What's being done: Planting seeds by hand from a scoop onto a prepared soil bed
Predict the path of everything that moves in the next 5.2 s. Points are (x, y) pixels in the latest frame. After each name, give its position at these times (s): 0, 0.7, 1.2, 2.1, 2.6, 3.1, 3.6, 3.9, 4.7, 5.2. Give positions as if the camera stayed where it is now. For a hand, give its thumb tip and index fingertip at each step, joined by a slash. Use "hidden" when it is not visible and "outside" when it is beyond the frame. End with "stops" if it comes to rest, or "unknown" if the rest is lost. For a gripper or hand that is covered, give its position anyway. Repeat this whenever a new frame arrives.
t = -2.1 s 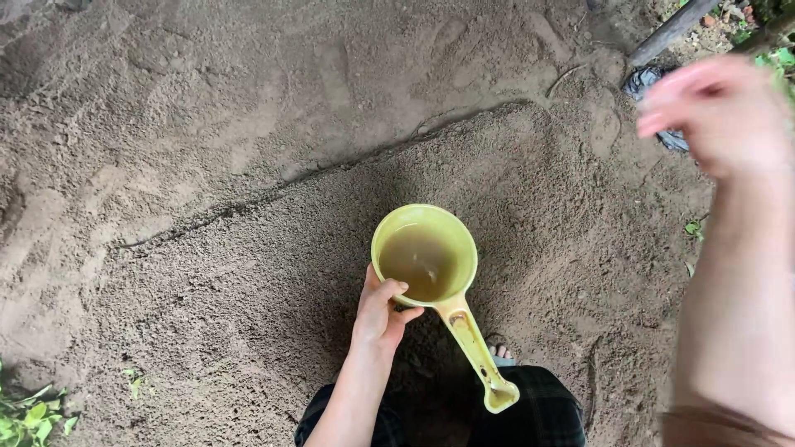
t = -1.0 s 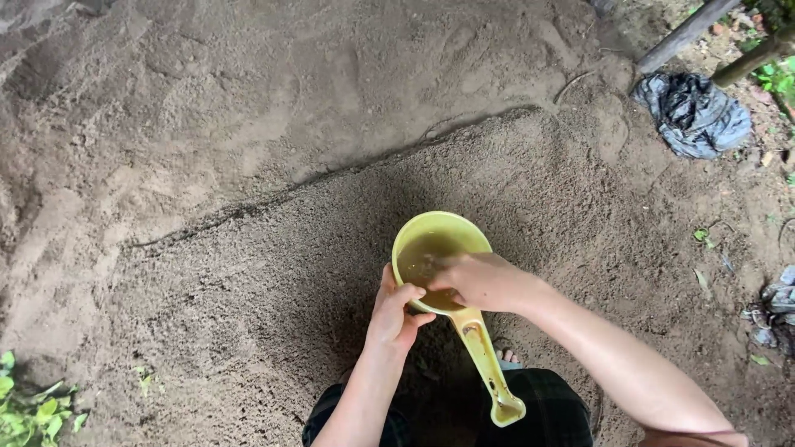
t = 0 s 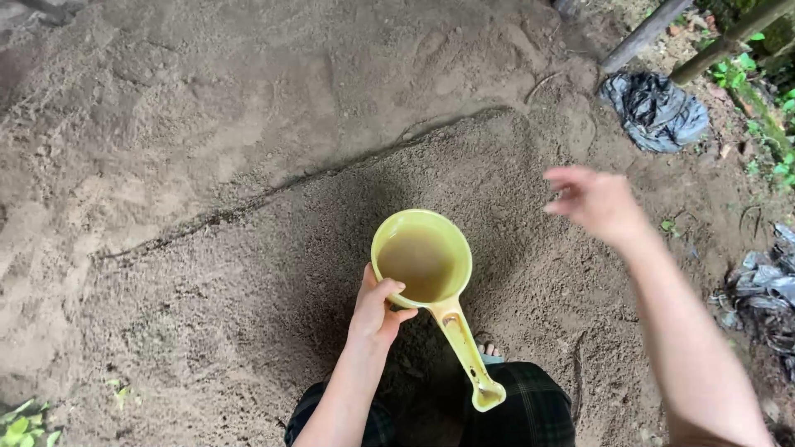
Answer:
yellow plastic scoop: (426, 269) (427, 271) (426, 269) (416, 266) (408, 268) (414, 266) (422, 269) (419, 269) (424, 271) (417, 266)
left hand: (400, 288)/(387, 264) (402, 290)/(390, 261) (400, 292)/(389, 269) (400, 282)/(370, 259) (392, 280)/(357, 262) (398, 280)/(365, 258) (403, 286)/(371, 263) (404, 281)/(365, 262) (405, 285)/(378, 259) (397, 281)/(372, 261)
right hand: (547, 207)/(545, 186) (480, 218)/(469, 211) (685, 130)/(673, 128) (412, 273)/(389, 256) (479, 162)/(465, 146) (421, 264)/(403, 252) (416, 260)/(391, 248) (541, 152)/(544, 138) (415, 288)/(398, 276) (588, 112)/(588, 122)

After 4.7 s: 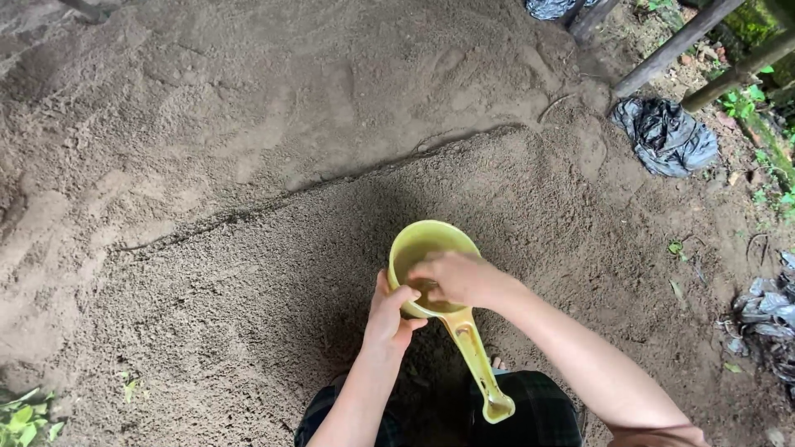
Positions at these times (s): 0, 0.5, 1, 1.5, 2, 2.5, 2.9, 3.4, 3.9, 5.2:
yellow plastic scoop: (440, 279) (434, 274) (437, 277) (432, 277) (382, 264) (382, 272) (412, 276) (411, 276) (413, 277) (424, 275)
left hand: (421, 292)/(394, 266) (414, 288)/(388, 267) (421, 287)/(382, 267) (413, 289)/(386, 266) (366, 283)/(345, 257) (362, 295)/(345, 268) (391, 297)/(373, 269) (384, 296)/(372, 278) (389, 293)/(375, 274) (396, 295)/(384, 278)
right hand: (430, 296)/(413, 283) (614, 133)/(614, 143) (518, 204)/(503, 183) (446, 281)/(424, 280) (450, 221)/(428, 213) (418, 248)/(403, 231) (410, 295)/(397, 291) (524, 229)/(524, 234) (574, 201)/(592, 173) (623, 159)/(624, 137)

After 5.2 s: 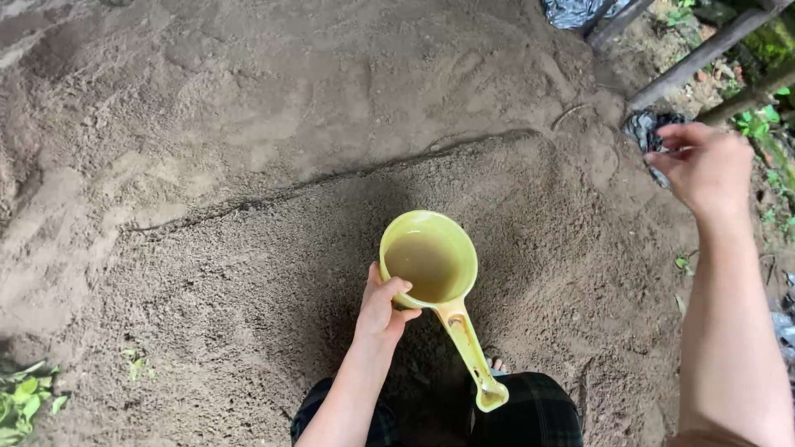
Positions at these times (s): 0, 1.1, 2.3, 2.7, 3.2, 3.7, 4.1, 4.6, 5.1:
yellow plastic scoop: (432, 269) (425, 266) (414, 266) (423, 267) (432, 271) (428, 269) (407, 245) (383, 229) (391, 227)
left hand: (403, 288)/(392, 271) (406, 280)/(391, 259) (394, 279)/(375, 256) (403, 281)/(385, 257) (412, 288)/(398, 263) (401, 289)/(392, 269) (387, 263)/(368, 235) (363, 241)/(322, 198) (386, 239)/(400, 224)
right hand: (637, 163)/(638, 140) (470, 151)/(467, 139) (500, 242)/(488, 231) (466, 251)/(450, 228) (437, 278)/(417, 260) (649, 137)/(654, 118) (443, 263)/(442, 274) (395, 285)/(393, 281) (405, 294)/(406, 285)

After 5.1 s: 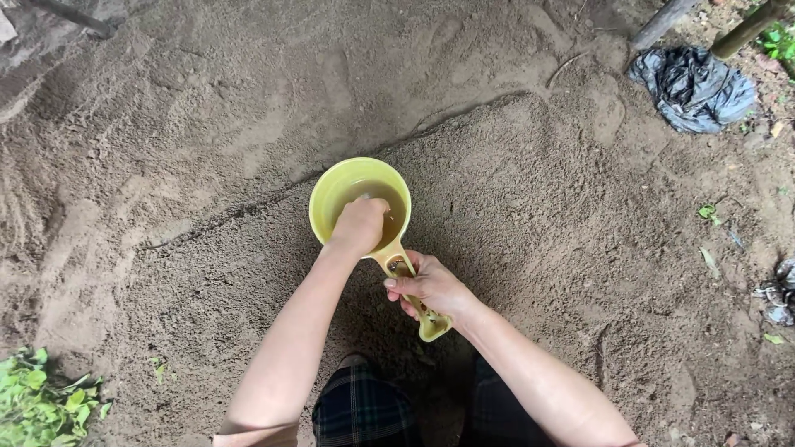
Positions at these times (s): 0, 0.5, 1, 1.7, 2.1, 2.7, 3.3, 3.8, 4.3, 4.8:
left hand: (374, 229)/(388, 212) (363, 220)/(384, 195) (195, 234)/(191, 211) (355, 226)/(360, 204) (355, 230)/(373, 207) (205, 203)/(216, 191) (240, 246)/(227, 201) (367, 235)/(389, 221) (372, 222)/(391, 211) (197, 252)/(176, 223)
right hand: (384, 283)/(388, 274) (381, 288)/(385, 280) (389, 291)/(394, 278) (379, 296)/(383, 282) (382, 302)/(382, 286) (385, 301)/(387, 281) (386, 289)/(392, 275) (386, 292)/(388, 279) (387, 293)/(390, 280) (395, 288)/(401, 272)

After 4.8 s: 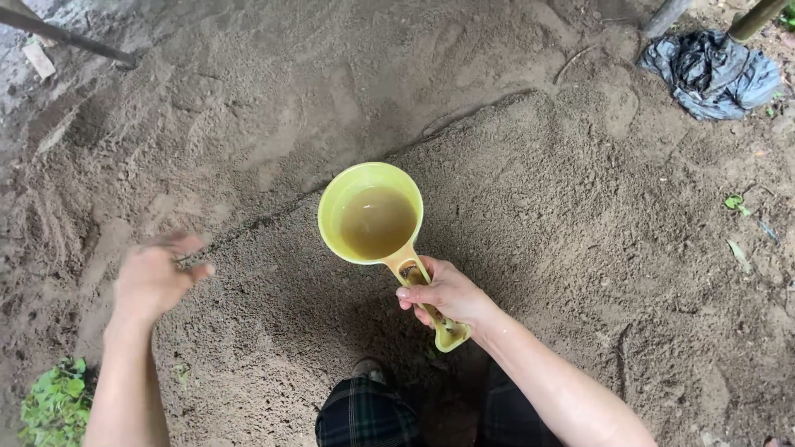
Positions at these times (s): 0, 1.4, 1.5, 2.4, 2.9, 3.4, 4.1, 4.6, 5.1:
yellow plastic scoop: (376, 225) (378, 225) (377, 225) (380, 228) (379, 230) (388, 221) (386, 227) (386, 227) (394, 220)
left hand: (209, 260)/(191, 234) (350, 219)/(374, 208) (243, 249)/(258, 242) (396, 240)/(395, 233) (348, 230)/(375, 220) unknown
right hand: (398, 291)/(405, 274) (396, 293)/(404, 283) (399, 294)/(408, 282) (400, 295)/(407, 287) (401, 300)/(406, 291) (407, 294)/(414, 286) (405, 296)/(411, 286) (407, 298)/(412, 290) (412, 290)/(420, 282)

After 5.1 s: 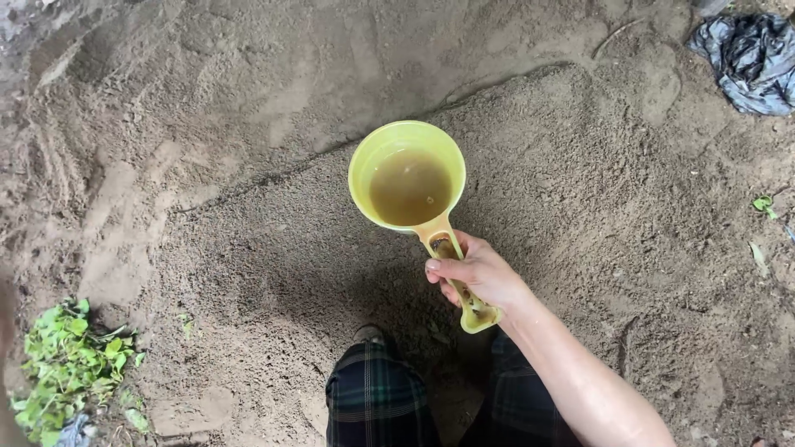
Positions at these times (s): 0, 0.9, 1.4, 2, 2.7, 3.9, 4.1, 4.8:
yellow plastic scoop: (412, 190) (400, 199) (397, 197) (415, 199) (405, 201) (407, 204) (408, 199) (429, 195)
right hand: (426, 264)/(434, 257) (417, 269)/(423, 261) (413, 270)/(420, 262) (437, 277)/(439, 257) (425, 270)/(431, 260) (429, 278)/(431, 260) (427, 267)/(436, 259) (472, 260)/(466, 244)

